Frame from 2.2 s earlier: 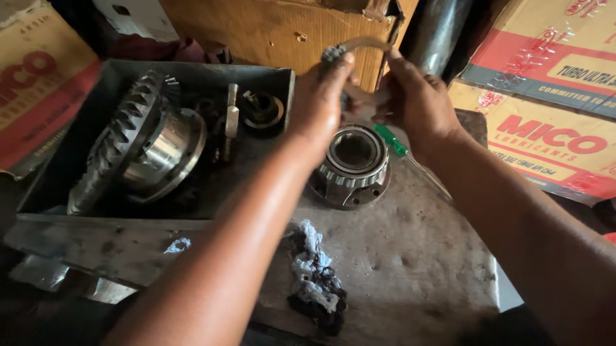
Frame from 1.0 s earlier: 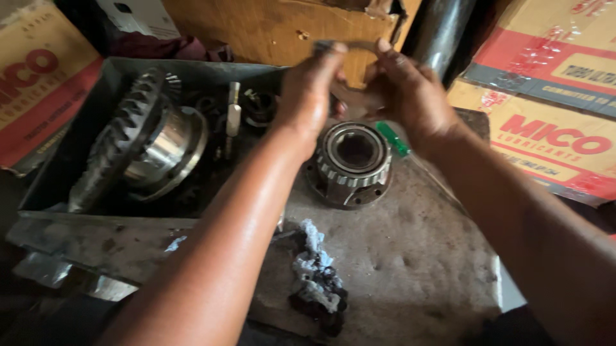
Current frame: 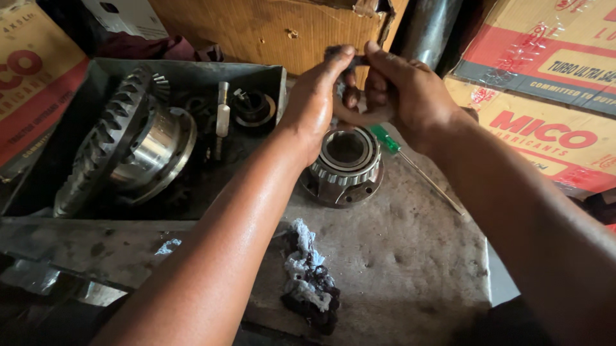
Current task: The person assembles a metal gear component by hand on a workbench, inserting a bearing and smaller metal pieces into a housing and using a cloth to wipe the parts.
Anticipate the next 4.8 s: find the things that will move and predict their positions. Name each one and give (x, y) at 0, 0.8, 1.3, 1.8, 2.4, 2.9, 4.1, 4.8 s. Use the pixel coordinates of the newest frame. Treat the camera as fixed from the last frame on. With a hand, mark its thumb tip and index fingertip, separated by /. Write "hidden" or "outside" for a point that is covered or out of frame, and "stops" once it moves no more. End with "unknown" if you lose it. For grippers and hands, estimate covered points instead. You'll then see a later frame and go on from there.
flat copper-coloured ring washer: (364, 93) (350, 92) (381, 76) (343, 107) (368, 91) (326, 82) (328, 69) (366, 100)
small dirty grey rag: (337, 56) (319, 55) (345, 68) (319, 65) (340, 61) (297, 47) (291, 49) (331, 69)
left hand: (344, 49)/(350, 85) (334, 61)/(339, 82) (360, 65)/(369, 87) (332, 65)/(335, 87) (355, 56)/(363, 88) (315, 45)/(322, 69) (313, 44)/(319, 67) (352, 71)/(351, 93)
right hand: (378, 43)/(382, 79) (371, 56)/(367, 94) (416, 38)/(402, 67) (358, 71)/(353, 110) (393, 48)/(390, 75) (356, 70)/(355, 112) (358, 76)/(342, 93) (384, 56)/(381, 46)

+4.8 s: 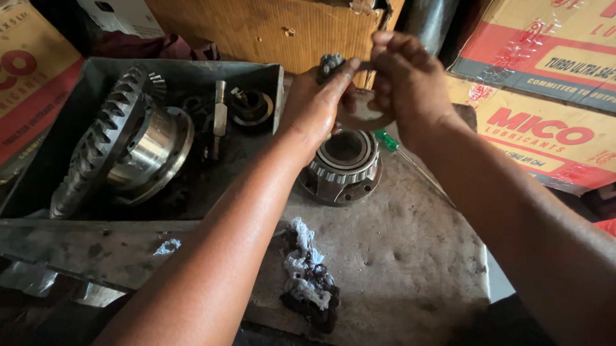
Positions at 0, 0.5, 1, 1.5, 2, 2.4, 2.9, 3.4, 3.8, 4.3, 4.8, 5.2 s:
flat copper-coloured ring washer: (366, 97) (391, 69) (317, 79) (304, 75) (317, 92) (343, 105) (351, 92) (343, 108) (339, 99) (329, 91) (315, 89) (341, 107)
small dirty grey rag: (330, 65) (326, 70) (322, 75) (345, 134) (363, 149) (348, 76) (367, 75) (360, 78) (350, 85) (352, 83) (330, 130) (342, 76)
left hand: (351, 67)/(351, 90) (369, 65)/(373, 118) (294, 46)/(323, 47) (291, 40)/(326, 51) (311, 49)/(333, 78) (340, 57)/(354, 73) (357, 64)/(358, 80) (345, 61)/(355, 82) (341, 49)/(357, 71) (316, 43)/(343, 65) (291, 48)/(323, 53) (324, 47)/(343, 63)
right hand: (384, 53)/(381, 43) (422, 27)/(418, 25) (333, 87)/(331, 73) (350, 127)/(339, 98) (359, 141)/(356, 130) (353, 80)/(356, 61) (368, 74)/(372, 60) (352, 77)/(354, 64) (357, 79)/(366, 68) (352, 89)/(362, 73) (327, 135)/(320, 116) (345, 71)/(346, 65)

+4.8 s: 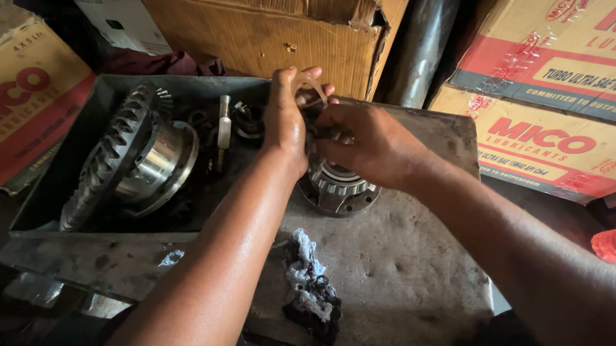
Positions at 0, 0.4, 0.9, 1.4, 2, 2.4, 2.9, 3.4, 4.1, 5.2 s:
flat copper-coloured ring washer: (311, 104) (337, 121) (324, 112) (338, 121) (334, 129) (317, 92) (341, 126) (333, 134) (342, 117) hidden
small dirty grey rag: (325, 144) (337, 92) (338, 100) (351, 102) (342, 107) (348, 113) (356, 97) (348, 110) (353, 96) (379, 108)
left hand: (287, 66)/(318, 70) (318, 65)/(338, 78) (312, 54)/(341, 74) (338, 66)/(351, 104) (340, 88)/(333, 96) (306, 50)/(321, 67) (339, 89)/(336, 103) (332, 98)/(332, 102) (334, 84)/(337, 99) (310, 78)/(312, 49)
right hand: (322, 149)/(316, 130) (339, 88)/(340, 81) (348, 118)/(352, 80) (347, 110)/(346, 80) (350, 109)/(343, 90) (360, 98)/(343, 102) (360, 106)/(360, 77) (356, 109)/(343, 91) (359, 101)/(356, 76) (384, 104)/(379, 86)

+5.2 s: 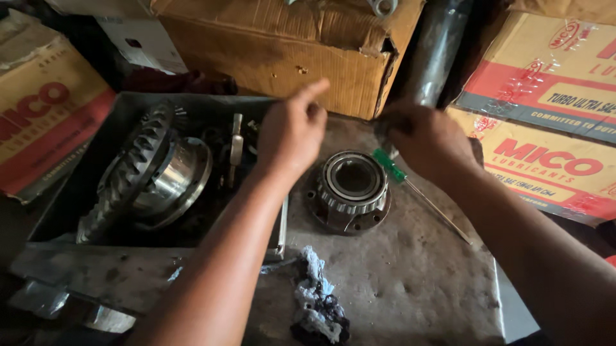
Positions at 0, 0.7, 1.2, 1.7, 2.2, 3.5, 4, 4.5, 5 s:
flat copper-coloured ring washer: hidden hidden (414, 239) (395, 250) stops
small dirty grey rag: (387, 133) (398, 126) (381, 140) (389, 122) (402, 95) (364, 187) (333, 223) (382, 229) (445, 81)
left hand: (322, 106)/(324, 79) (410, 165)/(417, 145) (425, 224)/(421, 199) (353, 134)/(333, 114) (342, 171)/(321, 167) (346, 164)/(323, 158) stops
right hand: (392, 130)/(387, 112) (400, 129)/(400, 116) (388, 135)/(380, 122) (475, 59)/(470, 47) (409, 103)/(391, 82) (362, 207)/(361, 199) (352, 238)/(344, 232) (375, 211)/(377, 201) (440, 104)/(436, 81)

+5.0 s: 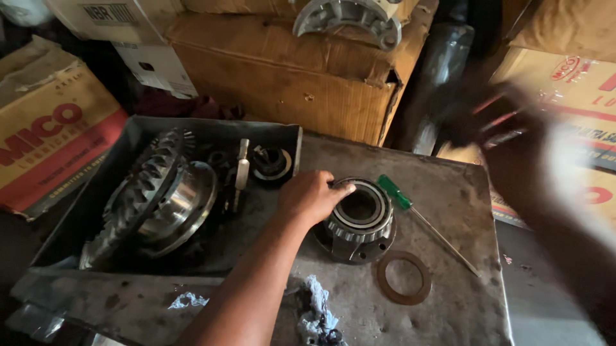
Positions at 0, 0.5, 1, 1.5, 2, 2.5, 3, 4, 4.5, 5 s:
small dirty grey rag: (452, 115) (387, 204) (340, 216) (353, 215) (342, 217) (339, 224) (349, 216) (386, 184) (380, 191) (378, 190)
left hand: (352, 188)/(328, 180) (352, 190)/(329, 183) (348, 193)/(330, 181) (341, 194)/(333, 188) (345, 196)/(330, 194) (347, 200)/(330, 199) (352, 195)/(332, 196) (356, 195)/(335, 188) (355, 191)/(341, 185) (349, 191)/(333, 188)
right hand: (448, 137)/(444, 115) (378, 206)/(385, 196) (348, 233)/(340, 221) (355, 221)/(349, 208) (346, 234)/(338, 213) (336, 233)/(333, 217) (349, 227)/(349, 210) (372, 188)/(376, 177) (371, 195)/(385, 189) (372, 193)/(388, 187)

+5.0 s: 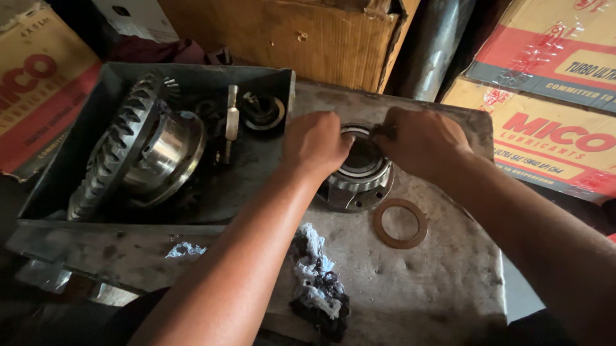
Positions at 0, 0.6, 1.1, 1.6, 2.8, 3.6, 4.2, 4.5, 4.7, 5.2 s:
small dirty grey rag: (379, 135) (380, 132) (377, 144) (373, 150) (367, 130) (372, 132) (391, 148) (352, 128) (382, 137) (375, 136)
left hand: (348, 137)/(332, 135) (345, 129)/(332, 130) (347, 128)/(334, 134) (347, 130)/(332, 136) (362, 138)/(334, 134) (359, 141)/(343, 129) (360, 140)/(340, 133) (355, 144)/(338, 133) (354, 146)/(337, 135) (356, 145)/(333, 138)
right hand: (373, 137)/(390, 132) (372, 125)/(381, 134) (374, 143)/(390, 146) (366, 154)/(386, 156) (371, 136)/(370, 126) (375, 139)/(375, 123) (373, 139)/(379, 138) (355, 131)/(351, 126) (371, 140)/(383, 138) (372, 136)/(381, 137)

